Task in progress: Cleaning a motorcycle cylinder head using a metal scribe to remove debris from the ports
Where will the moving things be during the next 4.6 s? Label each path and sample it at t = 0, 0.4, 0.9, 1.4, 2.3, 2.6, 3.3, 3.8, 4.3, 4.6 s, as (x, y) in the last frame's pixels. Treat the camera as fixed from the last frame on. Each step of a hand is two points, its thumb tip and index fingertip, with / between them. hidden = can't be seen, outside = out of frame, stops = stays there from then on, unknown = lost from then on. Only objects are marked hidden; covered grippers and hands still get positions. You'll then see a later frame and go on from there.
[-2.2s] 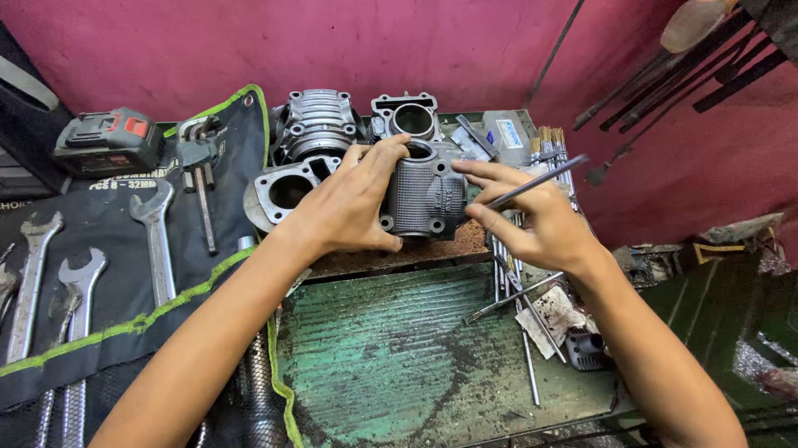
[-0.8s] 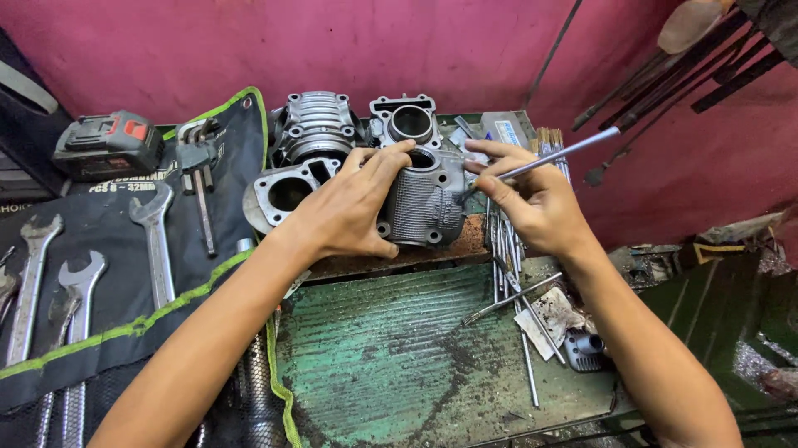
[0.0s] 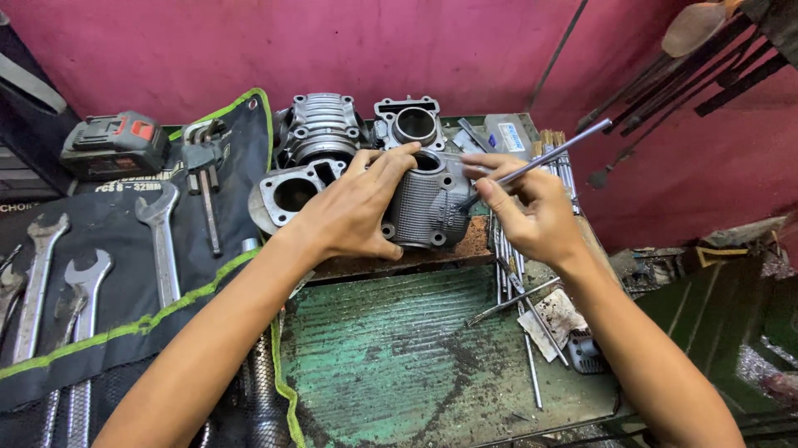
long thin metal scribe: (536, 163) (533, 166) (502, 281) (524, 292) (520, 292) (514, 301) (497, 301) (506, 301) (490, 310) (500, 297)
right hand: (481, 181)/(479, 199) (481, 196)/(489, 210) (469, 261)/(464, 261) (476, 258)/(466, 250) (479, 256)/(467, 246) (477, 263)/(471, 253) (472, 268)/(464, 262) (478, 257)/(471, 249) (474, 272)/(464, 263) (481, 259)/(472, 244)

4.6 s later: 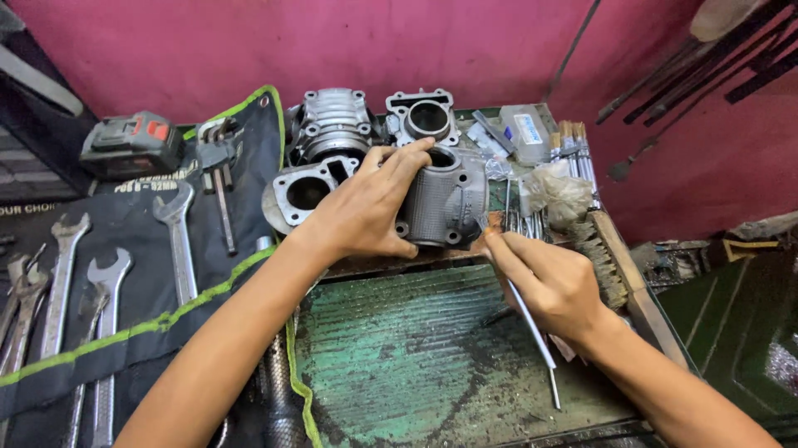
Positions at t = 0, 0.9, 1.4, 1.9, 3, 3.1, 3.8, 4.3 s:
grey finned cylinder head: (441, 199) (444, 198) (442, 198) (442, 199) (465, 221) (466, 226) (461, 236) (453, 222)
long thin metal scribe: (517, 296) (499, 315) (499, 312) (561, 292) (579, 228) (576, 229) (564, 265) (539, 202)
left hand: (413, 251)/(433, 158) (413, 250)/(433, 158) (413, 251)/(431, 157) (412, 250)/(434, 160) (444, 289)/(457, 180) (453, 306)/(457, 184) (444, 273)/(455, 188) (451, 219)/(450, 158)
right hand: (497, 257)/(488, 242) (474, 276)/(465, 262) (472, 276)/(468, 264) (509, 254)/(502, 243) (527, 205)/(517, 198) (523, 206)/(514, 200) (515, 226)/(506, 211) (482, 180)/(467, 171)

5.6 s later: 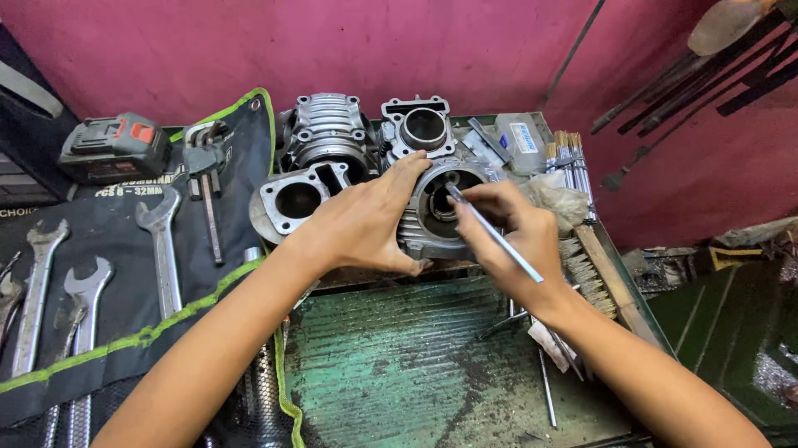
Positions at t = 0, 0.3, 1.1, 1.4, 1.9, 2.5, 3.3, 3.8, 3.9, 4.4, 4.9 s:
long thin metal scribe: (493, 231) (496, 244) (489, 242) (489, 241) (488, 242) (479, 258) (478, 260) (487, 232) (486, 227) (494, 229) (488, 259)
right hand: (462, 205)/(463, 194) (453, 227)/(450, 218) (475, 221)/(462, 212) (478, 220)/(465, 207) (472, 223)/(461, 213) (470, 228)/(457, 220) (475, 246)/(460, 232) (453, 229)/(455, 223) (464, 224)/(465, 212) (448, 224)/(439, 217) (444, 251)/(430, 248)

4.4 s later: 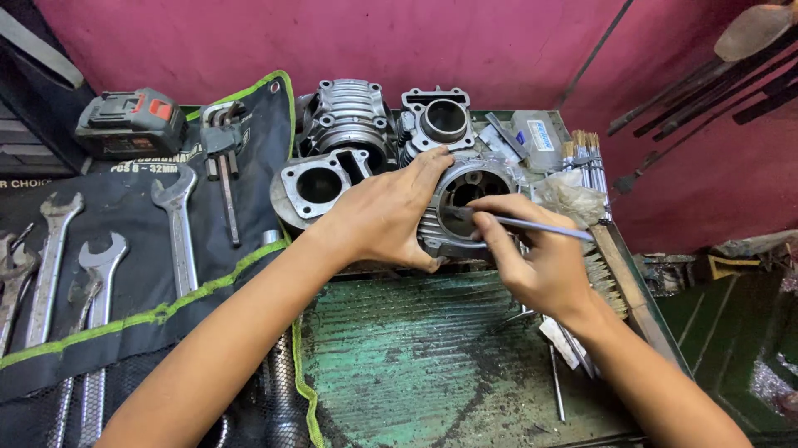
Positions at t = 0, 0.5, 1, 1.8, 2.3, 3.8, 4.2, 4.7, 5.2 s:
long thin metal scribe: (521, 224) (516, 252) (505, 264) (512, 260) (506, 268) (518, 242) (517, 247) (515, 243) (498, 260)
right hand: (474, 217)/(466, 209) (472, 243)/(458, 239) (474, 253)/(460, 250) (473, 246)/(460, 245) (470, 253)/(455, 245) (498, 219)/(480, 202) (498, 212)/(492, 205) (491, 214)/(482, 202) (497, 234)/(496, 225)

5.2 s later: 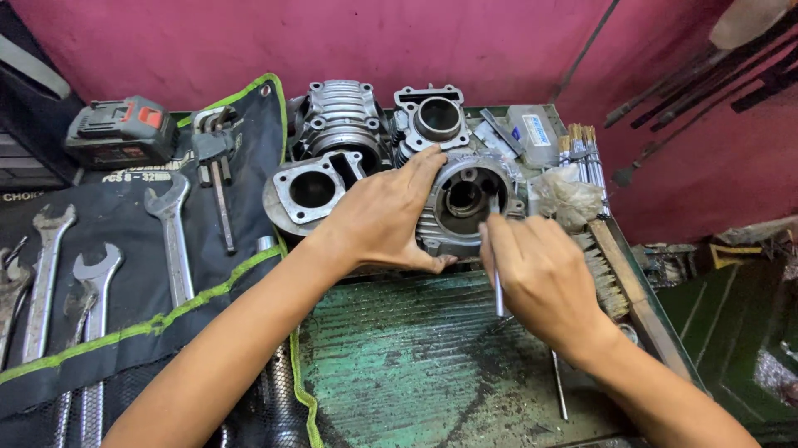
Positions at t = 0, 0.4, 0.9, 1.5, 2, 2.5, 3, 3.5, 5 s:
grey finned cylinder head: (468, 207) (467, 206) (465, 208) (467, 210) (468, 212) (465, 209) (462, 213) (452, 225) (460, 226)
long thin metal scribe: (496, 259) (484, 263) (482, 266) (513, 237) (597, 242) (598, 256) (609, 239) (585, 246) (581, 332)
left hand: (445, 267)/(445, 155) (445, 269)/(445, 160) (445, 273)/(444, 160) (445, 275)/(444, 163) (453, 271)/(462, 157) (445, 266)/(456, 152) (424, 276)/(469, 160) (391, 260)/(459, 192) (464, 246)/(472, 179)
right hand: (494, 232)/(493, 223) (483, 245)/(473, 229) (473, 246)/(490, 238) (483, 226)/(502, 218) (550, 216)/(539, 201) (560, 240)/(550, 234) (567, 239)/(549, 236) (544, 242)/(535, 228) (520, 310)/(508, 302)

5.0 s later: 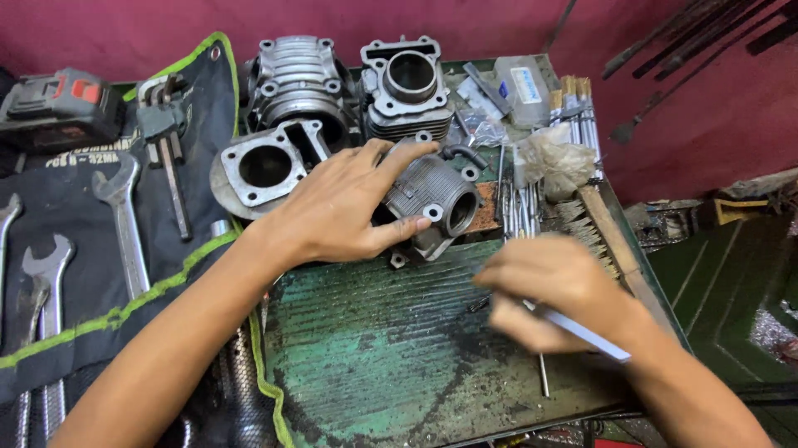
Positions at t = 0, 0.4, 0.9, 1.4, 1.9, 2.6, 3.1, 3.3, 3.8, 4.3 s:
long thin metal scribe: (555, 319) (597, 259) (544, 304) (528, 305) (510, 304) (496, 312) (497, 332) (485, 306) (510, 281) (518, 176)
left hand: (430, 225)/(439, 147) (424, 242)/(440, 176) (429, 295)/(440, 161) (400, 275)/(429, 153) (403, 277)/(430, 144) (397, 286)/(425, 152) (389, 292)/(424, 154) (391, 290)/(423, 154) (393, 285)/(422, 146) (394, 283)/(420, 142)
right hand: (489, 295)/(478, 285) (546, 223)/(528, 221) (488, 292)/(486, 272) (474, 292)/(461, 270) (468, 291)/(462, 281) (470, 308)/(452, 286) (453, 328)/(443, 306) (452, 306)/(440, 286) (462, 283)/(452, 265) (461, 193)/(460, 200)

